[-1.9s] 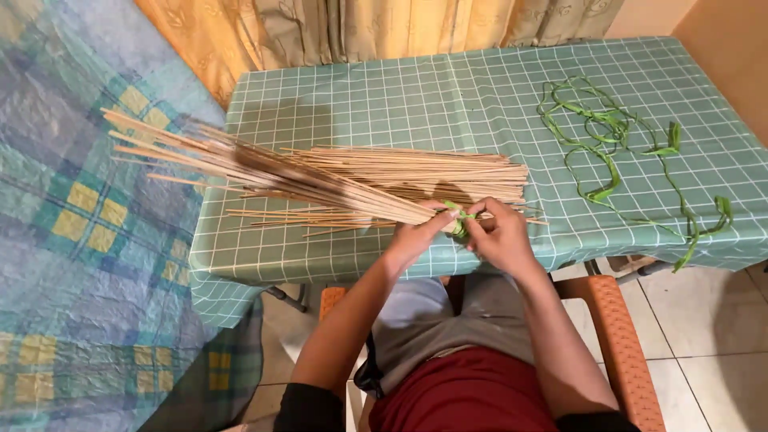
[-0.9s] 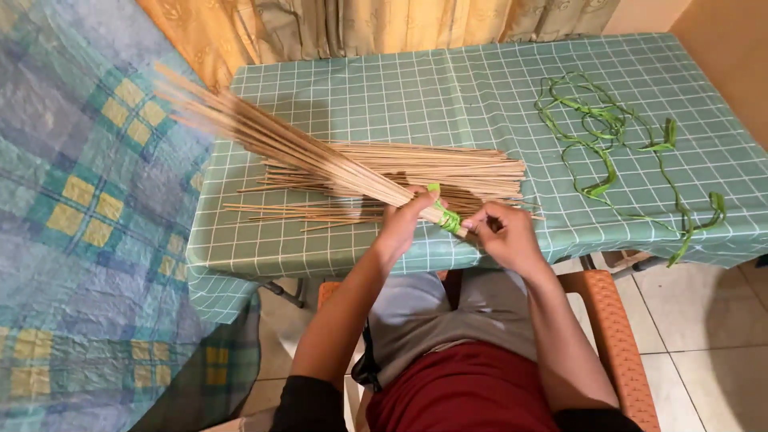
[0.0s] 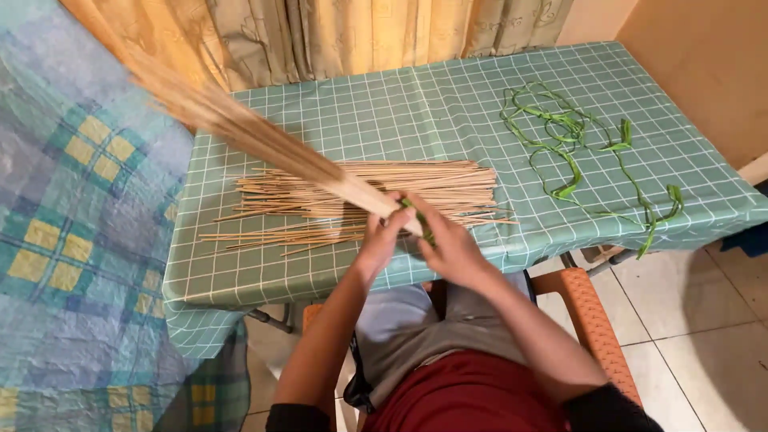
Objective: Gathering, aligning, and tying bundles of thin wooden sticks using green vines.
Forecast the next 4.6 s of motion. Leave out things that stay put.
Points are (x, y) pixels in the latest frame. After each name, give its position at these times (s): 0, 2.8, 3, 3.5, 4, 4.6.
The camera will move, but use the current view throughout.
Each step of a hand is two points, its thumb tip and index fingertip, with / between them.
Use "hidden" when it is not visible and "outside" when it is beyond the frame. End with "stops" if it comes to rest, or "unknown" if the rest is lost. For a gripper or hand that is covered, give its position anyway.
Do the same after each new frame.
stick bundle tied with green vine: (294, 156) (528, 154) stops
thin untied bunch of wooden sticks: hidden hidden hidden hidden (391, 161) (356, 200)
left hand: (419, 211)/(409, 194) (372, 206)/(374, 198) (364, 197)/(373, 195) (387, 201)/(407, 209) (397, 193)/(414, 199) (387, 191)/(403, 206)
right hand: (422, 244)/(412, 195) (483, 321)/(472, 305) (454, 237)/(450, 230) (459, 200)/(459, 201) (466, 191)/(467, 193) (490, 197)/(474, 222)

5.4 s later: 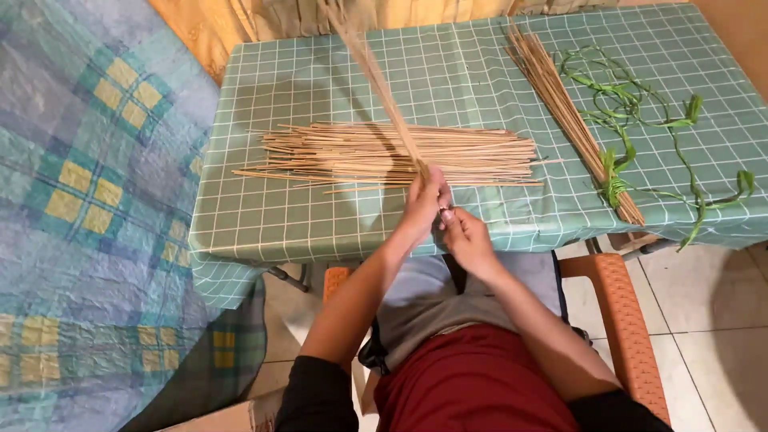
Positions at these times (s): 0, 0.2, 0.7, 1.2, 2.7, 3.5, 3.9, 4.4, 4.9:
thin untied bunch of wooden sticks: (388, 106) (410, 114) (432, 110) (418, 112) (430, 114) (400, 122) (419, 114) (425, 110) (417, 107)
left hand: (432, 166)/(446, 184) (428, 166)/(448, 167) (430, 163)/(454, 159) (416, 161)/(446, 171) (442, 168)/(449, 188) (415, 159)/(429, 175) (418, 159)/(437, 176) (425, 161)/(439, 179) (418, 159)/(434, 183)
right hand: (449, 212)/(440, 228) (440, 213)/(439, 236) (495, 180)/(481, 171) (514, 162)/(508, 162) (454, 199)/(450, 206) (444, 241)/(471, 225) (438, 232)/(468, 226) (459, 198)/(461, 201) (484, 180)/(482, 178)

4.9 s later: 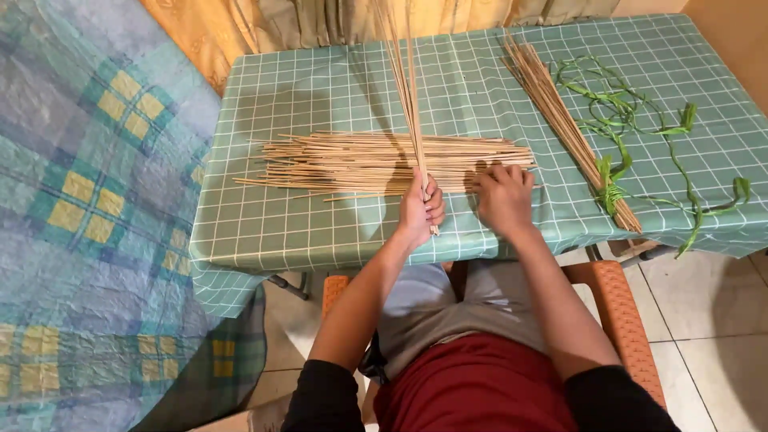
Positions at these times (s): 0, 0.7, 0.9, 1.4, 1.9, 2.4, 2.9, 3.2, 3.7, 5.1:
thin untied bunch of wooden sticks: (413, 116) (418, 116) (421, 116) (428, 115) (431, 117) (404, 124) (426, 120) (420, 119) (421, 117) (423, 108)
left hand: (414, 167)/(430, 191) (416, 167)/(431, 193) (420, 167)/(433, 193) (450, 174)/(444, 190) (440, 177)/(442, 191) (428, 171)/(431, 188) (407, 166)/(438, 191) (414, 166)/(434, 192) (415, 165)/(432, 194) (435, 171)/(441, 202)
right hand: (480, 188)/(478, 185) (503, 190)/(497, 178) (532, 190)/(527, 172) (454, 203)/(450, 190) (440, 215)/(446, 208) (446, 254)/(453, 242) (433, 232)/(447, 229) (491, 195)/(488, 182) (496, 201)/(492, 188) (491, 191)/(481, 175)

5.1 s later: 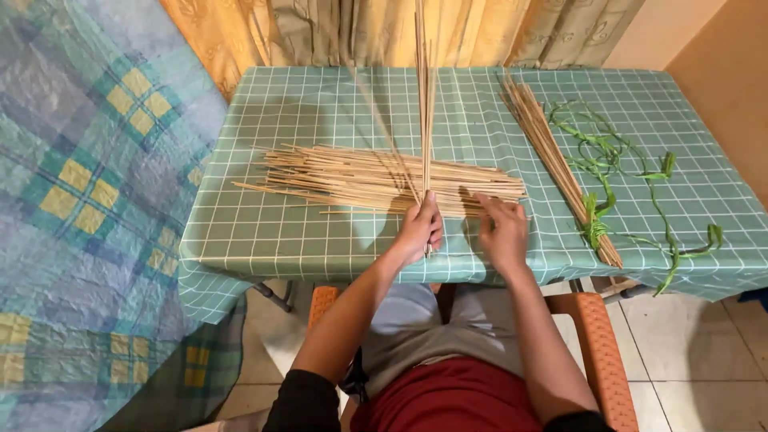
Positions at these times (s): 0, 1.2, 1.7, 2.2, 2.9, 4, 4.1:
left hand: (432, 191)/(435, 221) (432, 192)/(438, 214) (423, 189)/(432, 223) (405, 189)/(427, 216) (409, 187)/(426, 215) stops
right hand: (484, 215)/(475, 199) (474, 210)/(474, 200) (437, 260)/(448, 248) (423, 253)/(442, 250) (474, 193)/(477, 187) (501, 194)/(496, 186) (508, 193)/(500, 187)

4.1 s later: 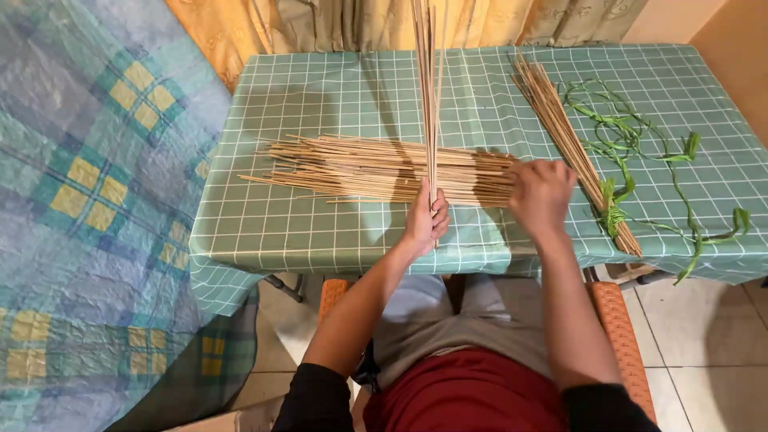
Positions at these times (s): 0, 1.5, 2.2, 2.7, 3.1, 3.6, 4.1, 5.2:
thin untied bunch of wooden sticks: (431, 124) (403, 128) (421, 134) (433, 131) (437, 127) (439, 125) (443, 127) (430, 147)
left hand: (420, 177)/(436, 208) (425, 179)/(436, 195) (416, 175)/(437, 198) (427, 175)/(444, 198) (428, 177)/(444, 199) (431, 177)/(444, 200) (433, 179)/(445, 202) (454, 187)/(452, 198)
right hand: (521, 180)/(513, 175) (442, 259)/(458, 241) (434, 260)/(455, 235) (436, 245)/(455, 234) (436, 252)/(452, 232) (490, 178)/(488, 177) (494, 191)/(489, 184) (448, 212)/(448, 202)

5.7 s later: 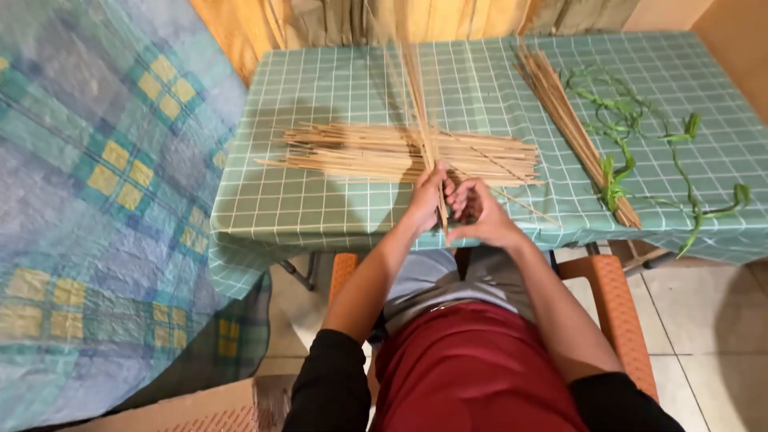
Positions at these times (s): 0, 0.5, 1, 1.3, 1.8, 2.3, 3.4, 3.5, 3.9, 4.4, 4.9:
thin untied bunch of wooden sticks: (421, 118) (409, 113) (434, 105) (436, 106) (441, 104) (466, 106) (440, 108) (441, 107) (442, 105) (446, 109) (449, 113)
left hand: (442, 162)/(447, 180) (435, 154)/(442, 177) (425, 155)/(449, 177) (427, 156)/(449, 179) (429, 155)/(454, 178) (460, 161)/(464, 179) (435, 160)/(458, 177) (442, 161)/(459, 173) (434, 157)/(458, 174) (438, 158)/(462, 176) (452, 164)/(467, 174)
right hand: (443, 246)/(457, 194) (438, 236)/(457, 200) (457, 206)/(456, 199) (509, 196)/(508, 187) (515, 191)/(518, 186) (453, 206)/(463, 197) (448, 231)/(462, 209) (447, 233)/(463, 208) (474, 202)/(472, 199) (514, 168)/(513, 165) (481, 197)/(478, 199)

